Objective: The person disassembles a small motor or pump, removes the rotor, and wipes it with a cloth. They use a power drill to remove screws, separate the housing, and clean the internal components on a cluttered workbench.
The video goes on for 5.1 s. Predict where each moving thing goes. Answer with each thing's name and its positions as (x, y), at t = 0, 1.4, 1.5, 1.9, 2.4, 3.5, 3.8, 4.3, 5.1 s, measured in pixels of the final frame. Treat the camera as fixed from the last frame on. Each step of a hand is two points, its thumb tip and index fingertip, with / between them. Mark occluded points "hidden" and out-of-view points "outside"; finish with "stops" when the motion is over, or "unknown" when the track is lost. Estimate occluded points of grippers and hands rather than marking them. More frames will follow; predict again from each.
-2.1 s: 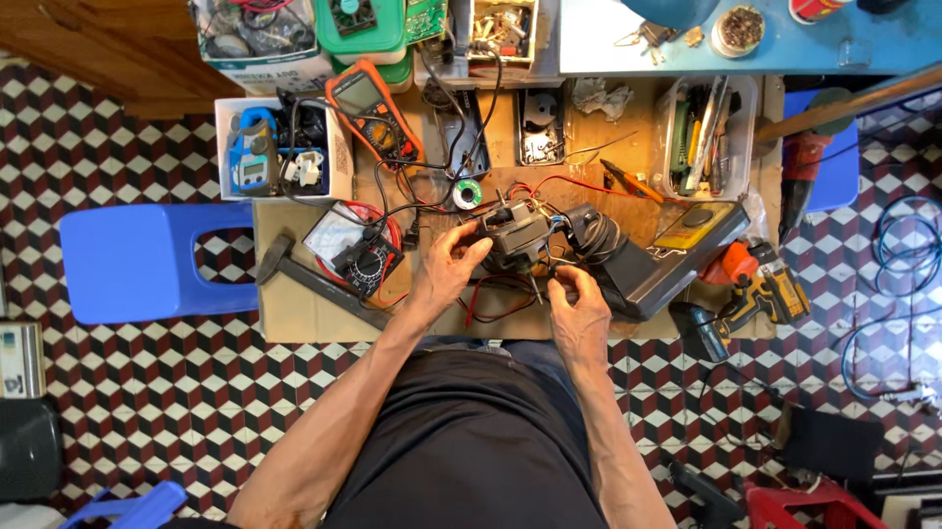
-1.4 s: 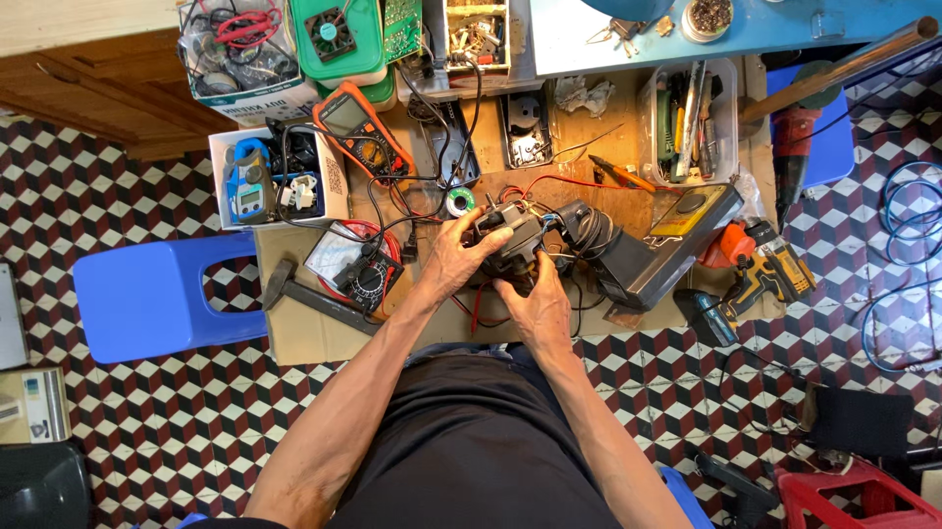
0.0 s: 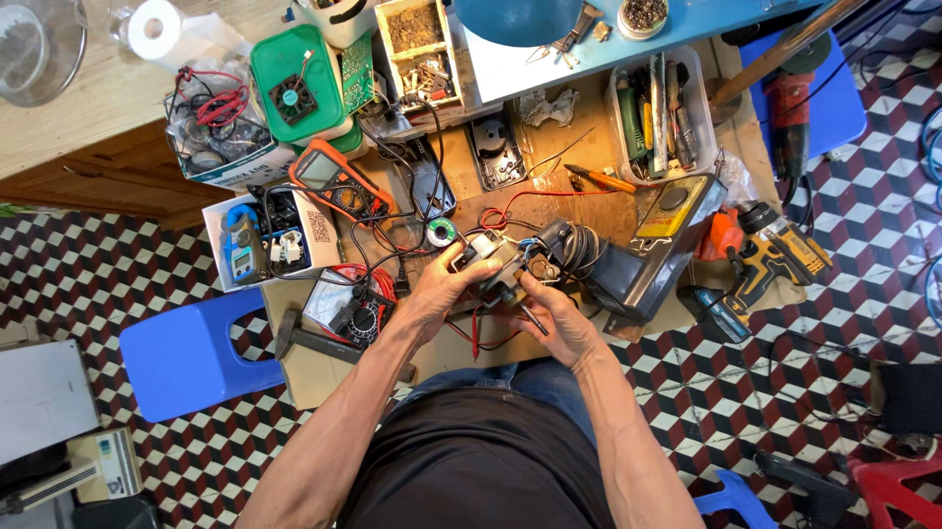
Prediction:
left hand: (491, 267)/(486, 248) (497, 272)/(485, 242) (497, 271)/(484, 241) (498, 268)/(488, 240) (500, 265)/(480, 234) (495, 249)/(477, 223) (499, 249)/(484, 225) (511, 252)/(487, 219) (497, 248)/(493, 233)
right hand: (527, 280)/(503, 281) (511, 291)/(498, 280) (512, 292)/(499, 281) (516, 294)/(501, 282) (519, 291)/(501, 281) (528, 314)/(517, 309) (531, 311)/(522, 311) (504, 306)/(529, 282) (498, 301)/(533, 273)

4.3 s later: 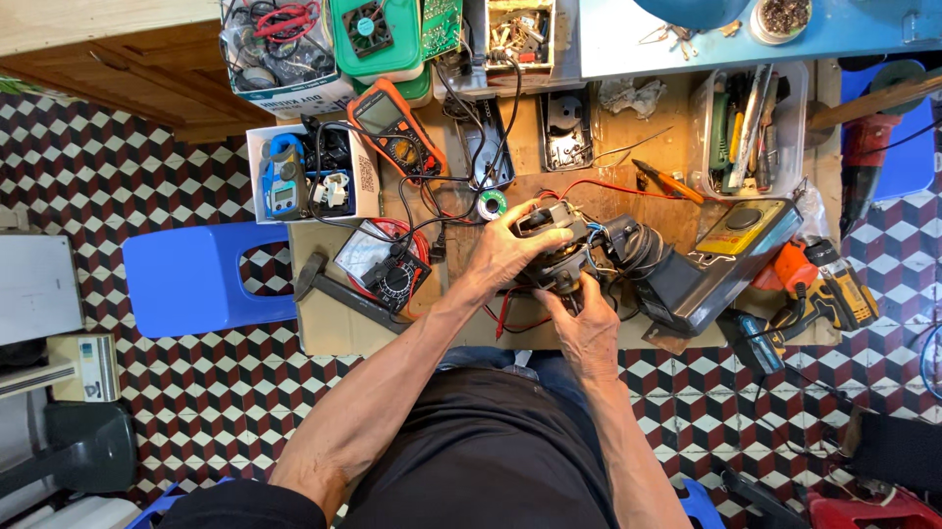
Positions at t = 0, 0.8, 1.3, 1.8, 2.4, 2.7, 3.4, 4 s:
square motor stator with copper windings: (552, 228) (549, 228) (540, 231) (539, 232) (537, 230) (540, 233) (532, 232) (525, 233)
rotor with shaft and metal end bracket: (561, 270) (558, 266) (553, 269) (553, 269) (550, 268) (549, 271) (541, 267) (535, 264)
left hand: (563, 240)/(537, 200) (549, 233)/(540, 215) (552, 249)/(531, 218) (549, 248)/(532, 224) (545, 246)/(531, 218) (535, 222)/(531, 222) (516, 196)/(518, 202) (513, 194)/(514, 202)
right hand: (540, 293)/(568, 274) (536, 286)/(576, 265) (530, 287)/(566, 270) (534, 290)/(559, 272) (577, 297)/(559, 314) (578, 295)/(558, 314) (563, 294)/(534, 301) (525, 277)/(537, 263)

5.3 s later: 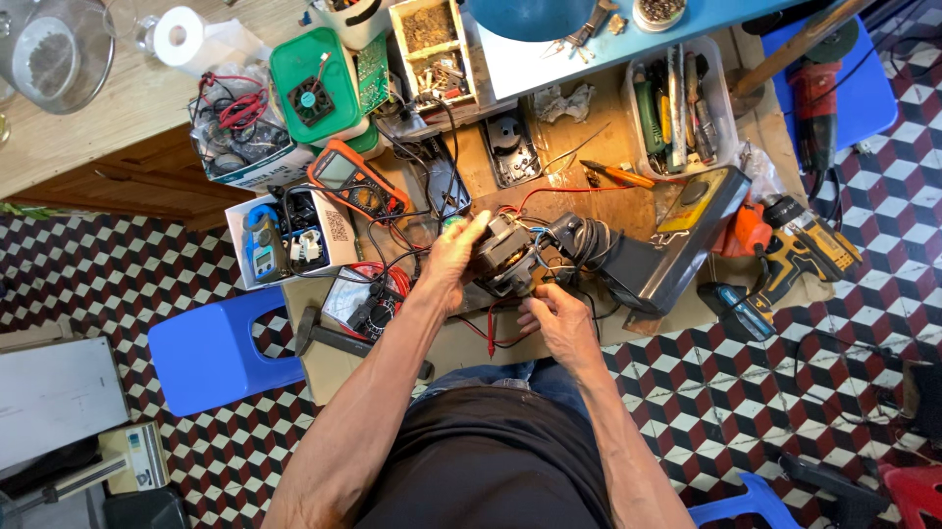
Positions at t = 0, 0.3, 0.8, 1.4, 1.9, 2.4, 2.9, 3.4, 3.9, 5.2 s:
square motor stator with copper windings: (500, 244) (502, 241) (507, 238) (517, 244) (526, 239) (529, 235) (532, 233) (533, 233) (524, 233) (511, 235)
rotor with shaft and metal end bracket: (518, 276) (521, 277) (529, 273) (539, 274) (545, 278) (547, 277) (551, 279) (552, 280) (547, 280) (538, 282)
left hand: (485, 213)/(484, 220) (507, 247)/(473, 215) (511, 244)/(479, 208) (502, 239)/(488, 228) (514, 236)/(506, 224) (516, 229)/(508, 224) (525, 232)/(513, 226) (529, 232)/(514, 227) (521, 228)/(506, 221) (518, 239)/(498, 222)
right hand: (532, 298)/(526, 299) (532, 300)/(528, 308) (538, 299)/(531, 310) (554, 305)/(559, 308) (566, 306)/(554, 315) (573, 302)/(556, 317) (573, 313)/(558, 318) (576, 316)/(562, 325) (570, 312)/(555, 323) (528, 303)/(534, 298)

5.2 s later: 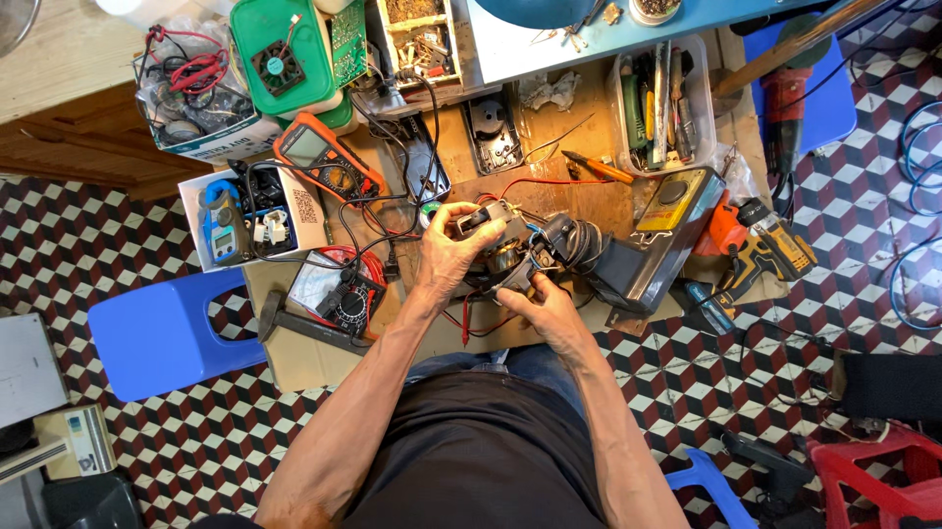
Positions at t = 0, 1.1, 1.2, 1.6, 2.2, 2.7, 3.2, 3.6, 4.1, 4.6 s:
square motor stator with copper windings: (490, 223) (507, 192) (507, 189) (522, 201) (516, 200) (510, 193) (518, 190) (520, 180) (515, 176) (514, 174)
rotor with shaft and metal end bracket: (515, 272) (520, 273) (520, 270) (527, 278) (516, 256) (506, 233) (505, 231) (506, 231) (501, 239) (503, 239)
left hand: (498, 229)/(477, 209) (520, 213)/(509, 175) (518, 214)/(516, 178) (529, 202)/(525, 180) (529, 171)/(526, 188) (520, 164)/(519, 163) (533, 163)/(525, 174) (525, 158)/(507, 169) (514, 155)/(501, 164) (515, 154)/(499, 153)
right hand: (504, 293)/(509, 287) (497, 286)/(512, 291) (499, 286)/(515, 295) (516, 295)/(524, 303) (506, 274)/(522, 290) (491, 253)/(515, 283) (486, 255)/(509, 279) (486, 249)/(510, 272) (492, 267)/(512, 269) (587, 239)/(584, 233)

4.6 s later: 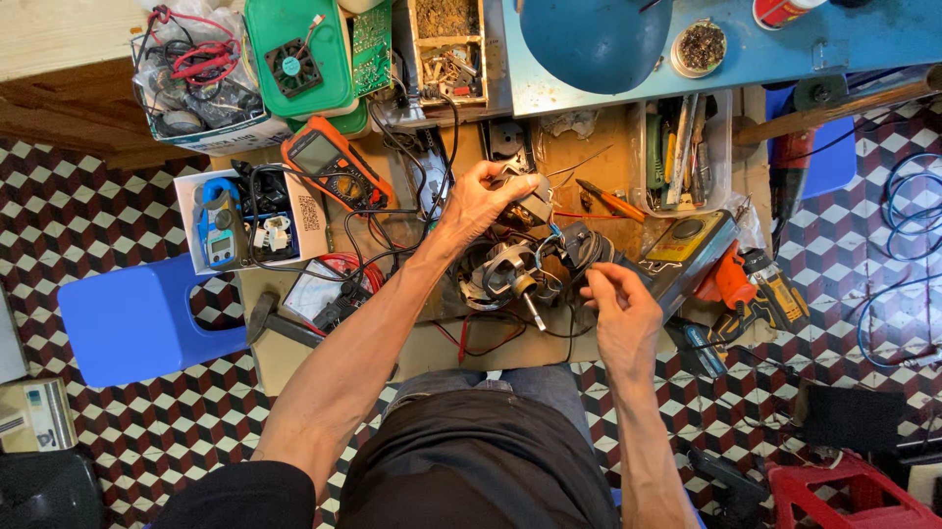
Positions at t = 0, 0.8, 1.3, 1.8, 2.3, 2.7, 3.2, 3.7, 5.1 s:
square motor stator with copper windings: (527, 198) (559, 183) (555, 196) (558, 200) (560, 198) (550, 201) (549, 204) (559, 204) (561, 205)
left hand: (532, 182)/(512, 173) (570, 146)/(543, 180) (507, 210)/(500, 200) (512, 224)/(512, 209) (492, 289)/(479, 287) (528, 322)/(497, 252) (527, 323)/(505, 256) (529, 332)/(509, 266) (498, 279)/(507, 286)
right hand: (595, 275)/(591, 266) (538, 200)/(552, 168) (574, 188)/(559, 192) (579, 194)/(559, 197) (574, 192)/(567, 197) (557, 195)/(572, 197) (553, 198)/(572, 197) (564, 200)/(582, 195) (565, 201)/(586, 196)

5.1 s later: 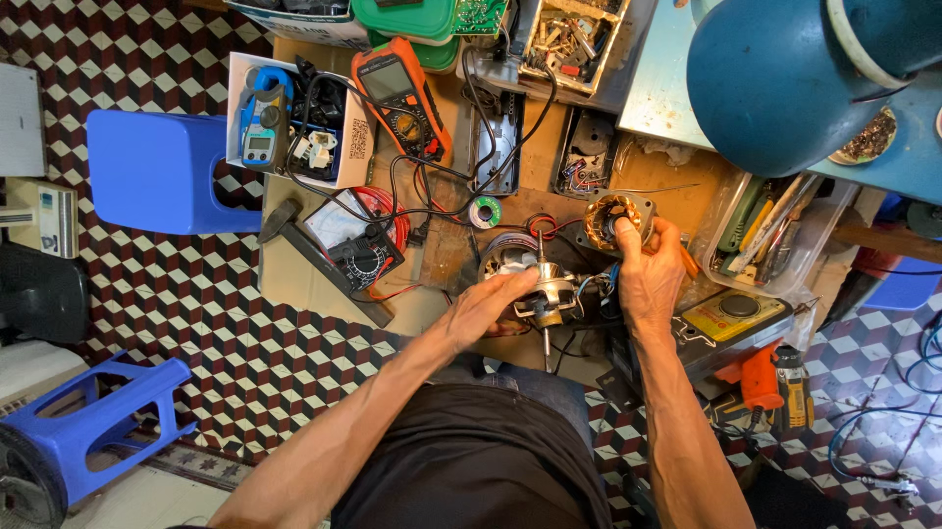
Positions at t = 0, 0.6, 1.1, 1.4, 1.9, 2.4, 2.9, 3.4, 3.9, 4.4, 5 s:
square motor stator with copper windings: (617, 223) (608, 221) (612, 216) (613, 207) (600, 204) (570, 215) (565, 207) (589, 182) (564, 195) (558, 210) (555, 206)
rotor with shaft and metal end bracket: (545, 295) (528, 294) (491, 298) (467, 301) (461, 311) (459, 310) (460, 310) (458, 311) (450, 315) (462, 308) (482, 279)
left hand: (523, 277)/(528, 281) (546, 299)/(537, 292) (509, 313)/(496, 286) (481, 314)/(469, 292) (474, 322)/(472, 300) (470, 319)/(469, 301) (469, 320)/(469, 301) (468, 321)/(468, 303) (461, 325)/(462, 306) (471, 320)/(473, 305) (499, 298)/(486, 264)
right hand: (623, 223)/(646, 223) (613, 221)/(640, 221) (620, 215)/(643, 218) (625, 205)/(639, 221) (615, 203)/(609, 209) (582, 206)/(580, 218) (580, 202)/(577, 209) (602, 181)/(597, 182) (574, 194)/(581, 182) (566, 207)/(576, 209) (578, 199)/(595, 185)

